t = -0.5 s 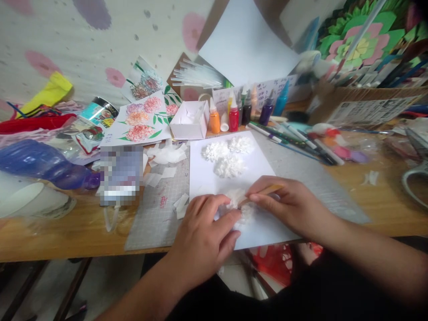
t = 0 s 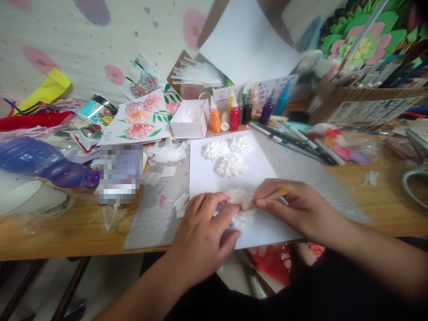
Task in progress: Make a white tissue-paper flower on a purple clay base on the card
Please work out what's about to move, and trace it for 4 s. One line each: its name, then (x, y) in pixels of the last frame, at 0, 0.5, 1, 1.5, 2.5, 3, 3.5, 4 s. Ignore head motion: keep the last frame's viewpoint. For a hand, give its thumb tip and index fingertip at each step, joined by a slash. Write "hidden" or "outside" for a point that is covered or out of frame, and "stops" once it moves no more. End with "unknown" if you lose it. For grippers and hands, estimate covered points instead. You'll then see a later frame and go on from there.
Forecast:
thin wooden stick tool: (266, 199) (277, 197) (281, 200) (268, 202) (256, 197) (304, 169) (371, 195) (352, 196)
small white tissue-paper square: (169, 171) (169, 171) (191, 182) (227, 199) (234, 208) hidden hidden hidden
left hand: (233, 230)/(238, 209) (174, 192)/(176, 178) (167, 174)/(171, 175) (221, 194)/(225, 197) (225, 210)/(233, 209) (237, 228)/(243, 205) (247, 247)/(244, 202) (216, 259)/(221, 227)
right hand: (256, 199)/(255, 207) (266, 199)/(259, 204) (271, 203)/(264, 208) (258, 205)/(254, 207) (247, 199)/(245, 207) (291, 167)/(290, 180) (353, 190)/(344, 209) (338, 200)/(314, 195)

